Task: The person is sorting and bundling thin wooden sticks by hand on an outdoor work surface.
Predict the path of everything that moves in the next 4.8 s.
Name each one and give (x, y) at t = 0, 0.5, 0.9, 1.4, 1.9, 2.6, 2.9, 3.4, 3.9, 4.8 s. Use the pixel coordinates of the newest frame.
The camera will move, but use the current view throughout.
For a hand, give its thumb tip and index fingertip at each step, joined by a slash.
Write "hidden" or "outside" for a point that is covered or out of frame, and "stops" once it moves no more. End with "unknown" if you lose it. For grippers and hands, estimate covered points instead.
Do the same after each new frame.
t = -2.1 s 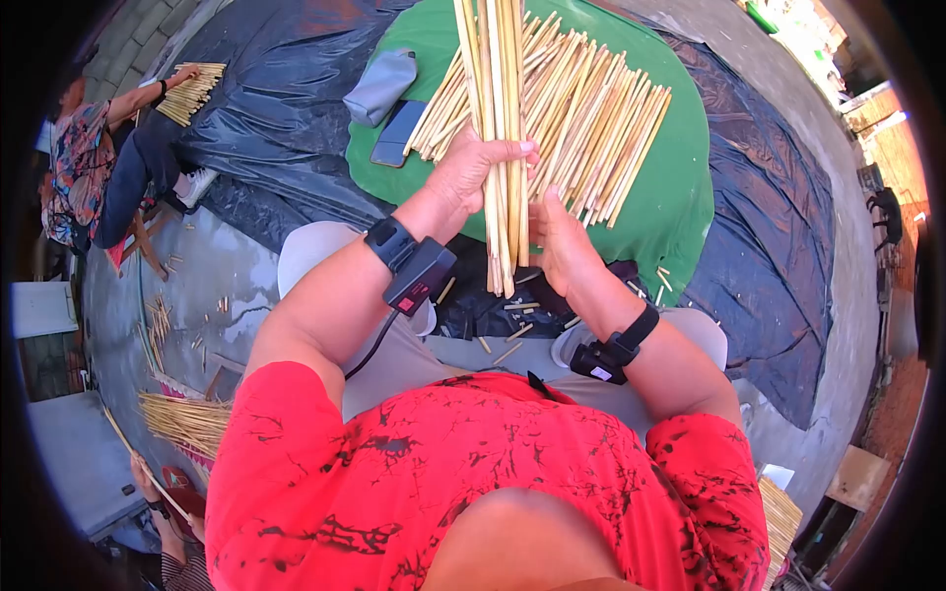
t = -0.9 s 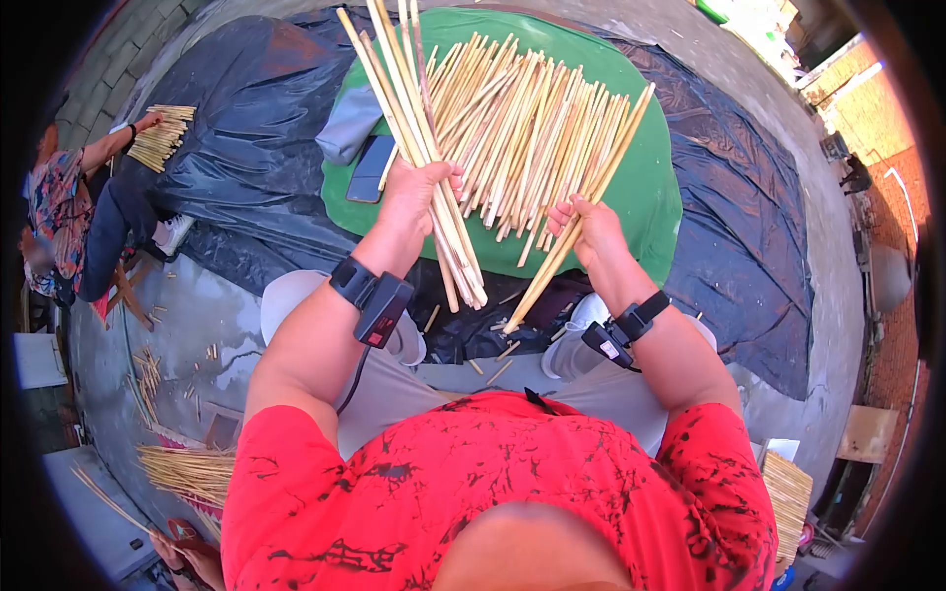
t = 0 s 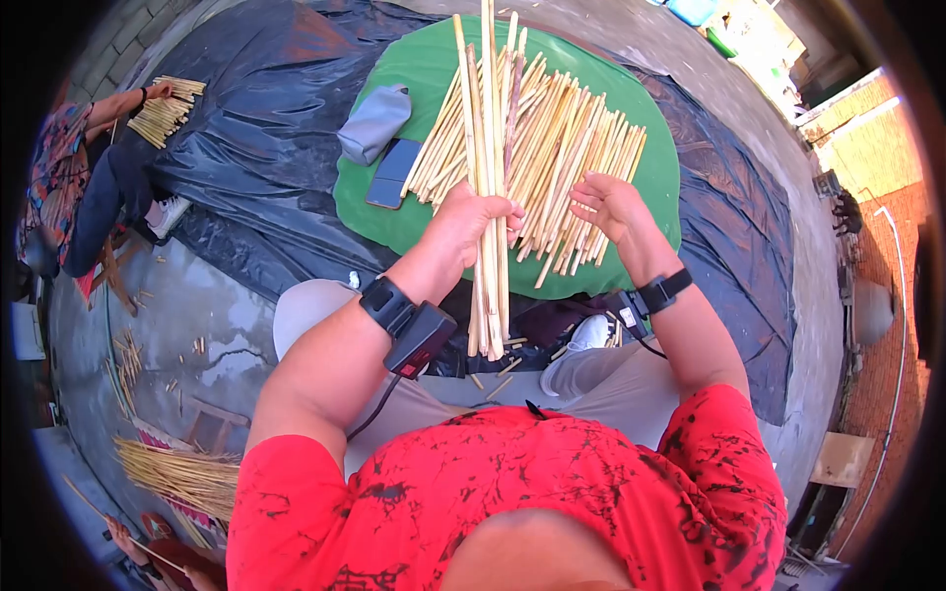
bundle of thin wooden sticks: (488, 180) (580, 226) (587, 228) (464, 165) (456, 175) (572, 228) (597, 237) (589, 241) (545, 238) (593, 235)
small bunch of wooden sticks: hidden (605, 220) (621, 223) (595, 247) (566, 185) hidden hidden hidden hidden hidden
left hand: (510, 200)/(511, 191) (585, 269)/(594, 255) (602, 262)/(609, 244) (493, 184)/(488, 171) (486, 187)/(482, 177) (585, 265)/(585, 256) (610, 261)/(612, 253) (600, 275)/(605, 262) (571, 250)/(569, 249) (589, 243)/(594, 262)
right hand: (586, 167)/(584, 172) (594, 222)/(584, 226) (615, 220)/(605, 222) (584, 240)/(580, 245) (546, 127)/(550, 142) (580, 214)/(574, 221) (607, 220)/(601, 223) (597, 222)/(588, 223) (628, 203)/(620, 206) (594, 218)/(596, 222)

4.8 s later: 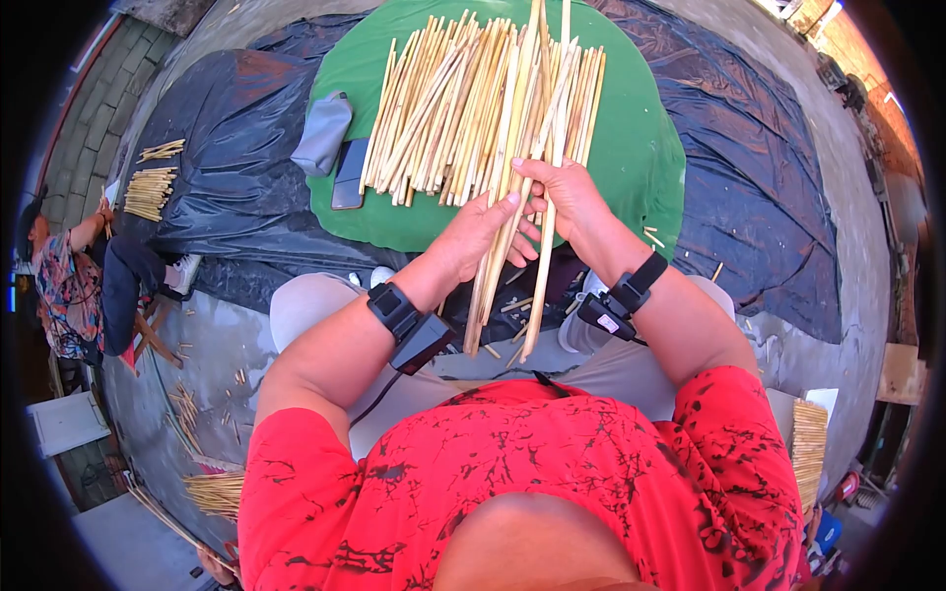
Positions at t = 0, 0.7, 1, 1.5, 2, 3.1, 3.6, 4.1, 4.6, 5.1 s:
bundle of thin wooden sticks: (523, 177) (541, 171) (535, 188) (555, 131) (675, 101) (560, 160) (570, 141) (553, 156) (528, 167) (528, 171)
left hand: (515, 188)/(536, 206) (516, 200)/(528, 214) (535, 225)/(540, 236) (526, 157)/(525, 151) (451, 134)/(461, 133) (519, 240)/(557, 250) (547, 247)/(539, 246) (532, 227)/(547, 228) (534, 232)/(525, 225) (529, 228)/(535, 228)
right hand: (518, 158)/(526, 161) (520, 152)/(525, 154) (509, 174)/(507, 163) (526, 111)/(532, 93) (630, 100)/(641, 98) (542, 135)/(538, 128) (550, 124)/(550, 120) (538, 141)/(534, 128) (505, 164)/(513, 152) (518, 166)/(514, 150)

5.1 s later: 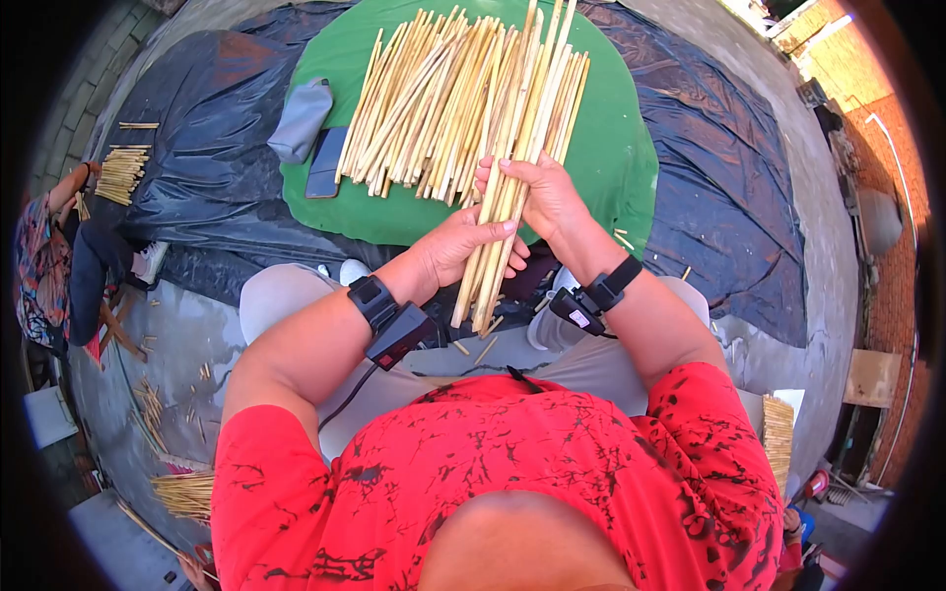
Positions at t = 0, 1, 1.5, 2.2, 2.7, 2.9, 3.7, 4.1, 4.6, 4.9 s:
bundle of thin wooden sticks: (514, 165) (519, 166) (527, 167) (521, 155) (532, 161) (525, 128) hidden hidden hidden hidden
left hand: (513, 221)/(517, 222) (514, 221)/(527, 220) (517, 224)/(529, 231) (519, 238)/(520, 233) (497, 237)/(479, 186) (490, 246)/(484, 204) (486, 290)/(490, 259) (481, 317)/(486, 288) (475, 323)/(475, 295) (470, 327)/(468, 302)
right hand: (505, 160)/(501, 145) (508, 151)/(501, 135) (517, 145)/(498, 139) (505, 147)/(499, 139) (508, 166)/(510, 169) (498, 142)/(502, 147) (496, 148)/(524, 130) (452, 184)/(473, 141) (460, 183)/(468, 147) (468, 249)/(474, 245)

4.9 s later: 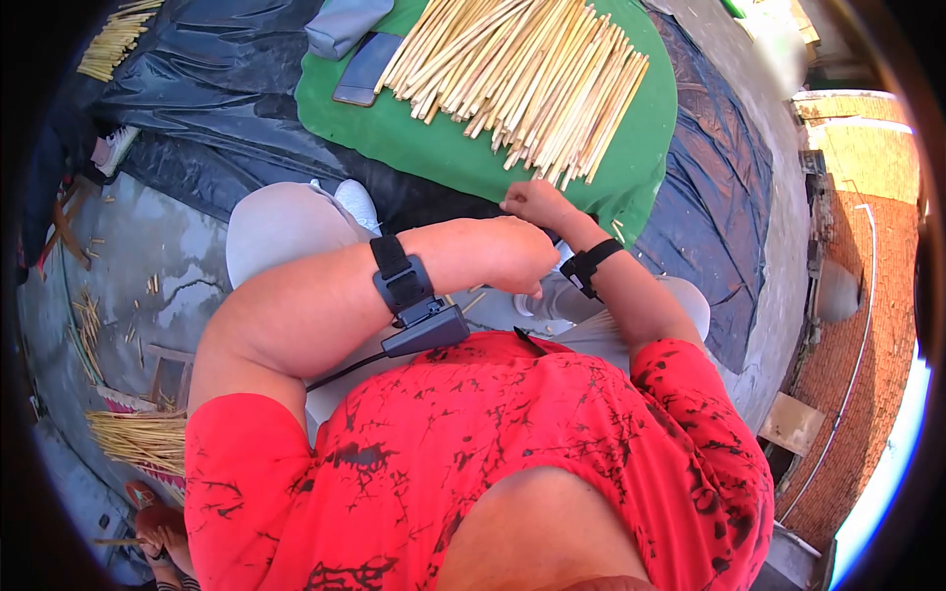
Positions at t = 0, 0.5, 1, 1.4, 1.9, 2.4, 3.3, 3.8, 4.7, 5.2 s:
slim bundle of wooden sticks: hidden hidden hidden hidden hidden hidden hidden (549, 80) (590, 48) (547, 69)
left hand: (528, 290)/(525, 263) (529, 290)/(527, 262) (530, 289)/(530, 260) (525, 290)/(526, 260) (524, 291)/(527, 261) (524, 289)/(525, 261) (521, 290)/(521, 264) (522, 291)/(523, 264) (574, 117)/(560, 87) (568, 63)/(566, 62)
right hand: (507, 204)/(512, 202) (531, 170)/(537, 172) (540, 129)/(552, 137) (554, 112)/(560, 122) (521, 105)/(535, 114) (529, 102)/(532, 119) (505, 87)/(524, 104) (513, 88)/(522, 97) (549, 87)/(551, 90) (534, 183)/(530, 173)

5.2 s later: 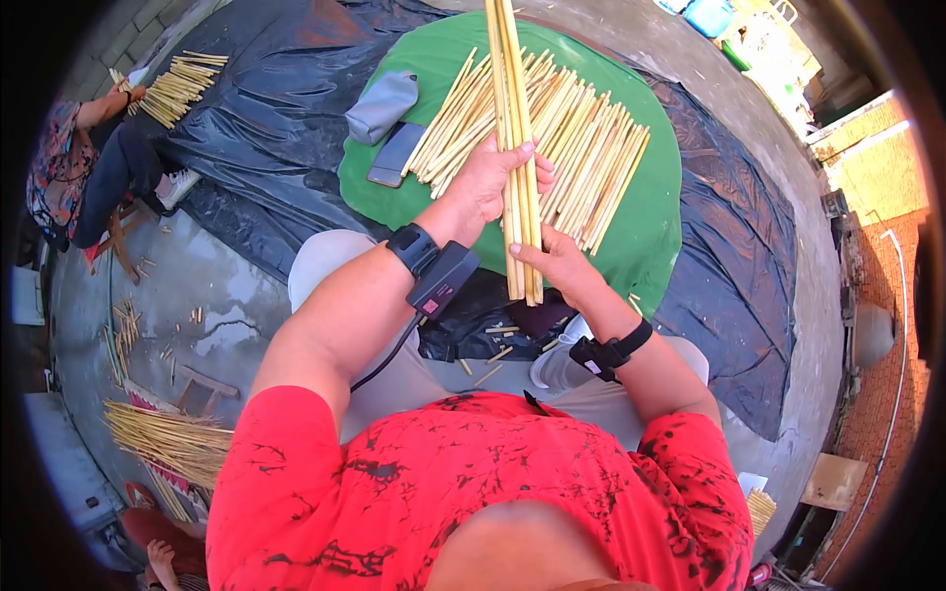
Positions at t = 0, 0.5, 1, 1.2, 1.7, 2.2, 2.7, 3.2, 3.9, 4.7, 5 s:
slim bundle of wooden sticks: (517, 148) (563, 145) (523, 140) (518, 150) (463, 148) (483, 155) (479, 167) (526, 191) (493, 176) (512, 159) (504, 148)
left hand: (531, 140)/(534, 139) (572, 121)/(584, 131) (553, 132)/(554, 146) (538, 131)/(545, 144) (476, 106)/(480, 124) (485, 118)/(489, 120) (486, 132)/(481, 135) (532, 145)/(549, 156) (488, 127)/(492, 129) (512, 134)/(527, 136) (523, 155)/(519, 156)
right hand: (513, 245)/(514, 239) (556, 252)/(553, 251) (522, 250)/(523, 238) (511, 262)/(512, 252) (497, 281)/(508, 263) (510, 286)/(500, 285) (495, 291)/(499, 284) (514, 267)/(508, 273) (568, 225)/(525, 241) (519, 266)/(516, 265) (503, 271)/(510, 260)

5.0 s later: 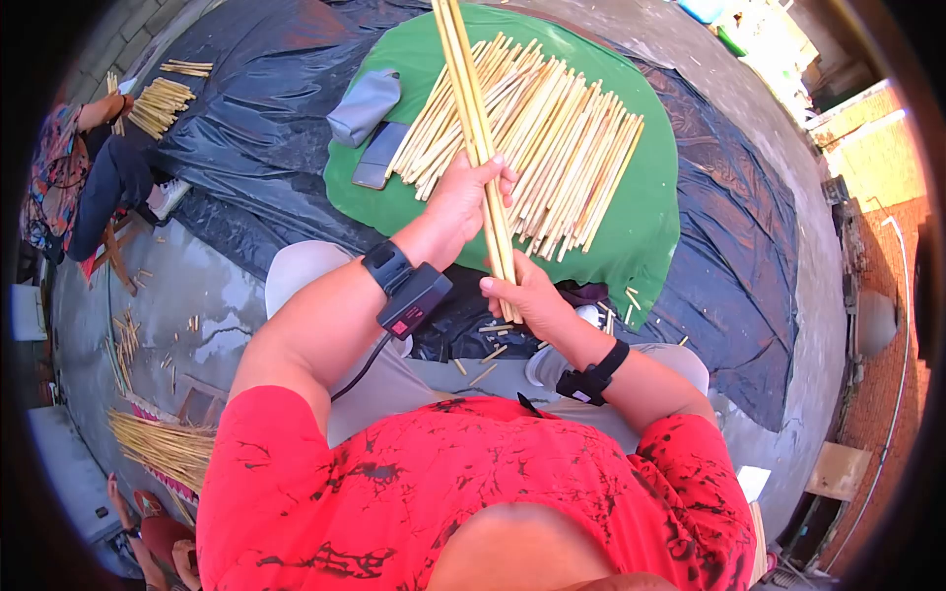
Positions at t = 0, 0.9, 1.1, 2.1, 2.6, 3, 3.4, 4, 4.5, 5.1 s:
slim bundle of wooden sticks: (480, 148) (568, 145) (565, 160) hidden hidden hidden hidden hidden hidden hidden
left hand: (501, 154)/(498, 155) (541, 220)/(539, 207) (542, 231)/(545, 223) (550, 267)/(552, 259) (549, 299)/(551, 291) (546, 312)/(546, 305) stops
right hand: (483, 277)/(492, 264) (537, 183)/(542, 186) (533, 195)/(538, 201) (520, 195)/(546, 192) (516, 203)/(541, 194) (523, 211)/(543, 197) (507, 228)/(533, 201) (507, 216)/(528, 192) (504, 204)/(528, 181) (568, 201)/(584, 190)

